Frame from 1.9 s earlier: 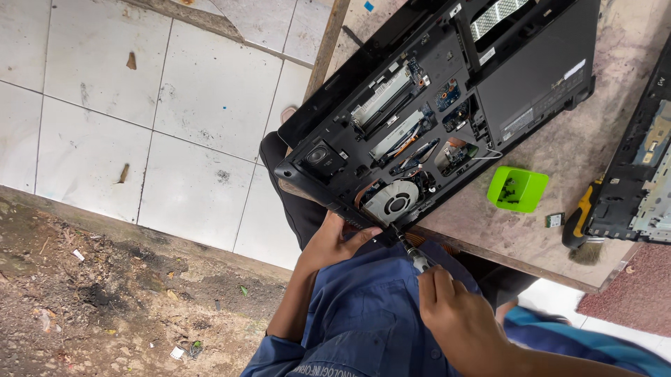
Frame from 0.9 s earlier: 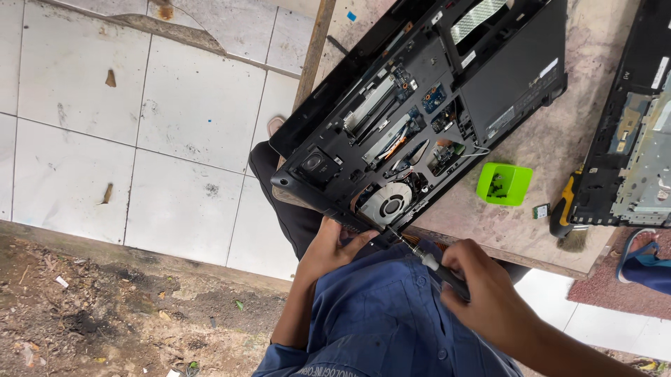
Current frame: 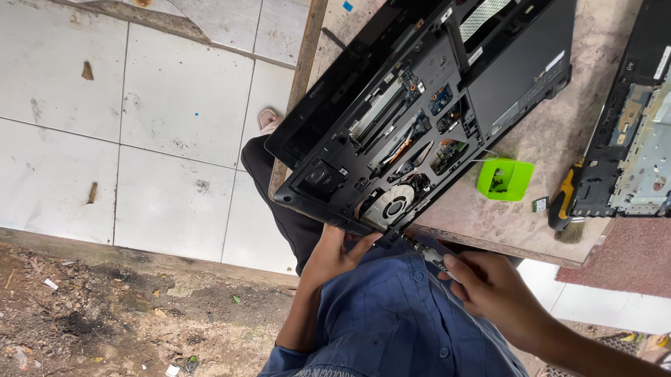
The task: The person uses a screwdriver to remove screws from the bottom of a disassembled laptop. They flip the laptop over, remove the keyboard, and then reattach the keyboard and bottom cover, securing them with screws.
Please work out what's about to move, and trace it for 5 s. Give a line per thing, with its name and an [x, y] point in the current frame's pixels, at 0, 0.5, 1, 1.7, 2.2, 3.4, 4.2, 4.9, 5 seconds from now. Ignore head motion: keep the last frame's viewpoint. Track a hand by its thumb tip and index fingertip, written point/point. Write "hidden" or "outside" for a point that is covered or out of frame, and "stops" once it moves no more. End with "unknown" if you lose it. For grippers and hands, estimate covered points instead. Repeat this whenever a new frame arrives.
gray and black precision screwdriver: [434, 258] [430, 259] [429, 262] [439, 264] [438, 268] [430, 259] [436, 272] [504, 248] [501, 240]
right hand: [448, 267]/[442, 289] [452, 287]/[449, 277] [441, 285]/[447, 273] [443, 287]/[461, 290] [444, 271]/[443, 298] [436, 284]/[440, 287] [447, 278]/[436, 302] [511, 268]/[492, 285] [495, 258]/[489, 275]

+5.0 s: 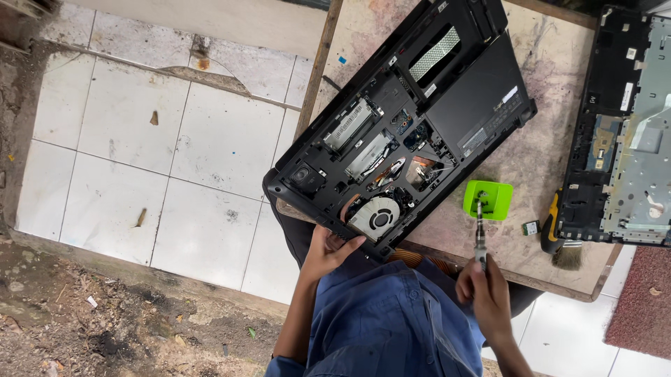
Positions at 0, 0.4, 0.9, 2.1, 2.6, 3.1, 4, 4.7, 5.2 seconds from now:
black disassembled laptop: [398, 131] [398, 129] [385, 85] [460, 164] [461, 180] [449, 155] [420, 86] [426, 91] [416, 101]
gray and black precision screwdriver: [480, 249] [446, 218] [423, 168] hidden hidden [620, 187] [549, 136] [484, 127] [530, 19]
left hand: [366, 243]/[359, 207] [365, 227]/[359, 213] [341, 182]/[335, 167] [368, 327]/[371, 251] [360, 230]/[378, 219] [311, 172]/[351, 173] [315, 152]/[323, 124] [377, 151]/[369, 98] [401, 132]/[378, 94]
right hand: [474, 266]/[471, 284] [420, 235]/[428, 237] [378, 189]/[405, 183] [527, 186]/[504, 177] [608, 196]/[553, 206] [547, 190]/[568, 193] [523, 144]/[535, 148] [511, 134]/[504, 114] [564, 24]/[544, 14]

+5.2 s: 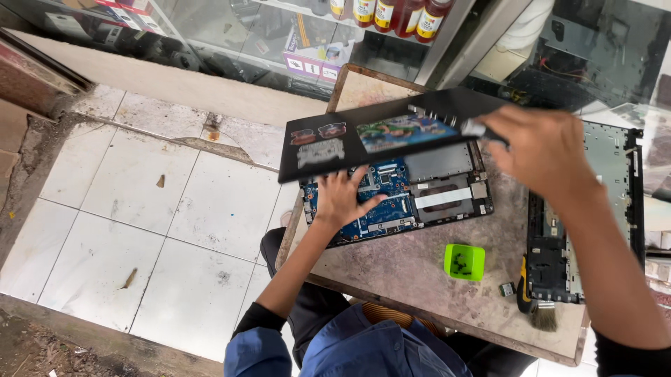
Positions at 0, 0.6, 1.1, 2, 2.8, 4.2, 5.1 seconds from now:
black disassembled laptop: [396, 178] [384, 155] [389, 159] [389, 164] [391, 167] [404, 191] [422, 184]
gray and black precision screwdriver: [472, 128] outside [429, 108] [385, 167] [523, 229] [527, 278] [517, 325]
green plastic screw container: [463, 262] [463, 262] [463, 262] [463, 262] [463, 262] [486, 270] [494, 274]
left hand: [386, 202]/[367, 171] [387, 203]/[372, 154] [383, 210]/[368, 178] [336, 236]/[304, 205] [304, 224]/[292, 208] [445, 224]/[436, 182] [522, 223]/[586, 246]
right hand: [495, 132]/[481, 125] outside [444, 136]/[440, 118] [387, 177]/[376, 161] [506, 244]/[512, 261] [501, 292]/[511, 298] [499, 331]/[509, 320]

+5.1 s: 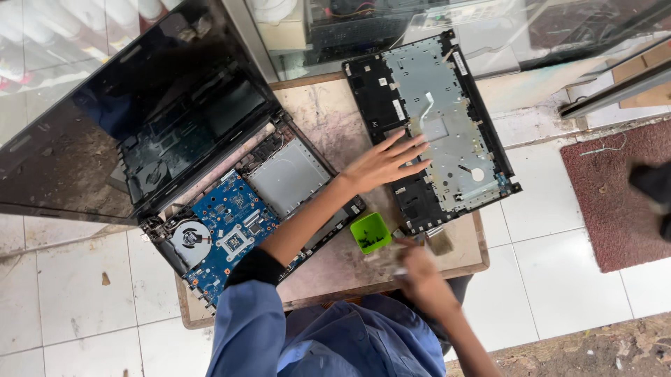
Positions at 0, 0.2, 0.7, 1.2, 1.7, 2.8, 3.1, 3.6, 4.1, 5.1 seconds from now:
gray and black precision screwdriver: [396, 272] [364, 266] [372, 290] [405, 160] [387, 82] [352, 161] stops
green plastic screw container: [370, 232] [371, 230] [379, 237] [411, 128] [404, 72] [415, 77] stops
black palmrest cover with metal keyboard plate: [431, 131] [433, 133] [503, 124] [152, 189] [127, 311] outside [142, 310] [211, 266] [206, 317] [267, 214]
left hand: [383, 170]/[432, 167] [389, 169]/[429, 169] [427, 151]/[461, 146] [108, 314]/[96, 351] outside outside outside [200, 346]/[210, 320] outside [196, 301]/[173, 293]
right hand: [394, 281]/[396, 268] [377, 261]/[377, 265] [384, 274]/[388, 278] [425, 168]/[409, 160] [401, 104]/[402, 92] [306, 266]/[293, 269] [279, 317]/[266, 318] [308, 250]/[305, 242] [300, 284]/[299, 282] [343, 174]/[347, 165]

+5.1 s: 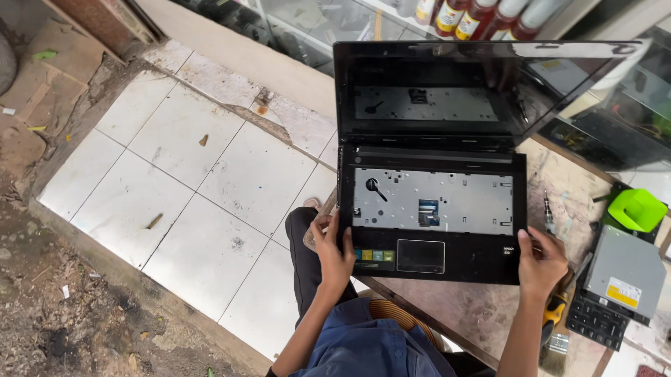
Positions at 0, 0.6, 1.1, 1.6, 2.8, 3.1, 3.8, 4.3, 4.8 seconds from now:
black disassembled laptop: [432, 152] [423, 155] [422, 160] [424, 151] [422, 153] [427, 150] [437, 153] [450, 158] [425, 154]
left hand: [347, 234]/[338, 214] [342, 226]/[334, 209] [340, 182]/[332, 173] [344, 161]/[342, 157] [349, 159]/[335, 148] [353, 158]/[342, 145] [365, 168]/[362, 150] [359, 174]/[352, 152] [341, 199]/[339, 185]
right hand: [523, 239]/[532, 234] [509, 222]/[528, 216] [516, 202]/[523, 202] [516, 165]/[521, 180] [517, 161]/[524, 158] [516, 164]/[522, 157] [503, 192]/[520, 180] [512, 182]/[524, 175] [512, 186]/[523, 175]

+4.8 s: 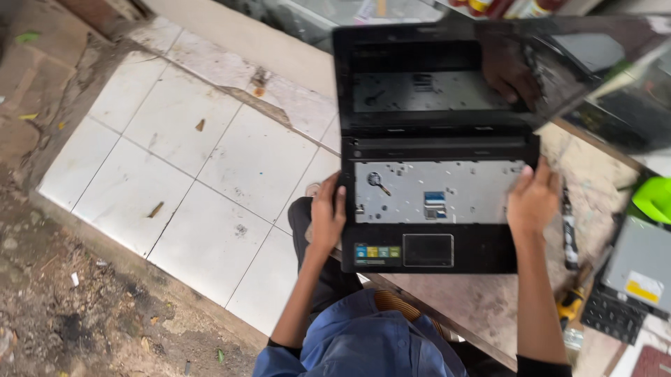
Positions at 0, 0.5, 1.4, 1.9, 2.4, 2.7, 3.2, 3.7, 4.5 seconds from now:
black disassembled laptop: [440, 147] [434, 167] [391, 161] [356, 183] [386, 162] [388, 159] [380, 158] [378, 158] [389, 162]
black palmrest cover with metal keyboard plate: [437, 204] [434, 221] [390, 205] [374, 209] [379, 205] [379, 201] [378, 198] [377, 197] [388, 201]
left hand: [345, 193]/[343, 176] [341, 216]/[340, 201] [334, 215]/[335, 195] [339, 212]/[329, 191] [345, 177]/[350, 166] [338, 176]/[345, 175] [322, 181]/[329, 183] [327, 184]/[333, 181] [327, 180]/[334, 179]
right hand: [531, 176]/[545, 164] [529, 194]/[552, 181] [349, 173]/[352, 161] [355, 171]/[352, 161] [351, 164]/[349, 162] [349, 162]/[348, 160] [343, 164]/[340, 160] [380, 198]/[380, 196] [341, 217]/[344, 197]

